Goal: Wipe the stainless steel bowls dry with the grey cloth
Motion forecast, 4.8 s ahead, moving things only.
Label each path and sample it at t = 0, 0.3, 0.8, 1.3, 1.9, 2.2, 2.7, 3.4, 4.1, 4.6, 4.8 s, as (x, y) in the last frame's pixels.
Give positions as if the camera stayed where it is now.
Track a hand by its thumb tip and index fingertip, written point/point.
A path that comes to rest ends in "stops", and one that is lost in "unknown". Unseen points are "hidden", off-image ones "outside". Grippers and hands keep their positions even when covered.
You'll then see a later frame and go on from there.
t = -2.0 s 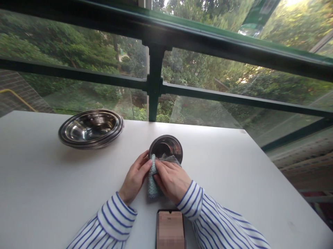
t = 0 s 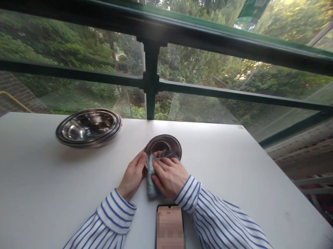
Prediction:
grey cloth: (156, 174) (162, 175) (160, 175) (155, 173) (157, 175) (162, 178) (160, 176) (155, 174) (154, 174) (153, 174) (162, 175)
right hand: (154, 176)/(152, 162) (158, 177)/(157, 166) (157, 178)/(154, 164) (153, 174)/(151, 160) (152, 177)/(151, 164) (156, 177)/(160, 174) (158, 179)/(156, 170) (153, 177)/(150, 162) (153, 178)/(150, 162) (154, 179)/(150, 163) (161, 179)/(155, 168)

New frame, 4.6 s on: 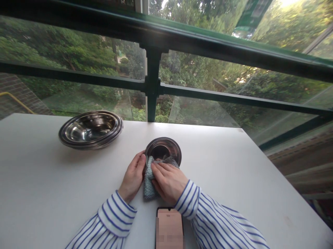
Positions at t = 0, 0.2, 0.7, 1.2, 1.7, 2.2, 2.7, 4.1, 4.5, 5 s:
grey cloth: (153, 176) (162, 177) (154, 174) (162, 178) (160, 179) (160, 179) (159, 179) (171, 169) (169, 174) (160, 173)
right hand: (154, 181)/(150, 164) (161, 181)/(156, 170) (155, 176)/(150, 162) (162, 183)/(157, 174) (158, 183)/(155, 172) (157, 181)/(156, 171) (157, 183)/(153, 170) (169, 172)/(167, 169) (167, 172)/(168, 174) (158, 167)/(156, 168)

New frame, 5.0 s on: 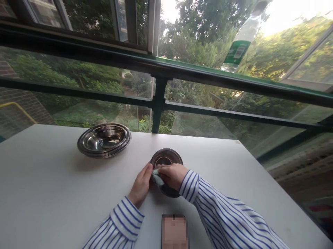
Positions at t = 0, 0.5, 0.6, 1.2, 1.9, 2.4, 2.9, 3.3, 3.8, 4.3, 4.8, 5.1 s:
small stainless steel bowl: (166, 167) (166, 167) (166, 167) (167, 167) (165, 170) (163, 170) (163, 171) (163, 172) (164, 178) (165, 178) (164, 180) (164, 181)
grey cloth: (164, 183) (183, 171) (185, 172) (180, 160) (169, 167) (162, 168) (160, 172) (159, 173) (160, 176) (161, 173) (158, 179) (157, 182)
left hand: (154, 164)/(159, 160) (153, 164)/(158, 158) (153, 164)/(158, 158) (154, 164)/(158, 156) (152, 167)/(156, 163) (152, 170)/(155, 164) (151, 169)/(154, 165) (148, 165)/(150, 162) (151, 169)/(154, 165) stops
right hand: (163, 176)/(160, 178) (184, 157)/(177, 153) (186, 157)/(177, 154) (176, 159)/(173, 157) (166, 174)/(161, 170) (159, 175)/(160, 174) (159, 175)/(158, 178) (159, 177)/(158, 179) (157, 182)/(157, 181) (169, 184)/(156, 178) (161, 186)/(158, 189) (160, 187)/(160, 192)

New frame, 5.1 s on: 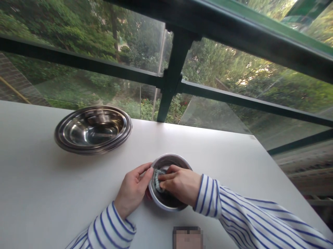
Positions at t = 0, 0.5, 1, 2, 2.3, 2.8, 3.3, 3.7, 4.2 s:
small stainless steel bowl: (171, 182) (170, 181) (170, 175) (171, 177) (172, 179) (169, 177) (172, 182) (173, 181) (171, 178)
grey cloth: (162, 181) (161, 182) (163, 169) (173, 178) (162, 182) (159, 175) (176, 174) (162, 180) (165, 174)
right hand: (166, 187)/(166, 193) (167, 187)/(165, 193) (166, 176)/(163, 177) (177, 186)/(174, 186) (167, 186)/(164, 191) (164, 182)/(160, 187) (173, 184)/(177, 188) (169, 189)/(163, 193) (166, 177)/(166, 178)

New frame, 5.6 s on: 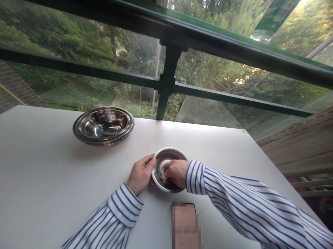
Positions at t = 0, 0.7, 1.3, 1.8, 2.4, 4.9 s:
grey cloth: (166, 178) (166, 172) (163, 165) (163, 163) (162, 167) hidden
right hand: (171, 179)/(166, 183) (170, 173)/(166, 175) (163, 168)/(162, 167) (163, 165)/(161, 164) (162, 170)/(159, 171) unknown

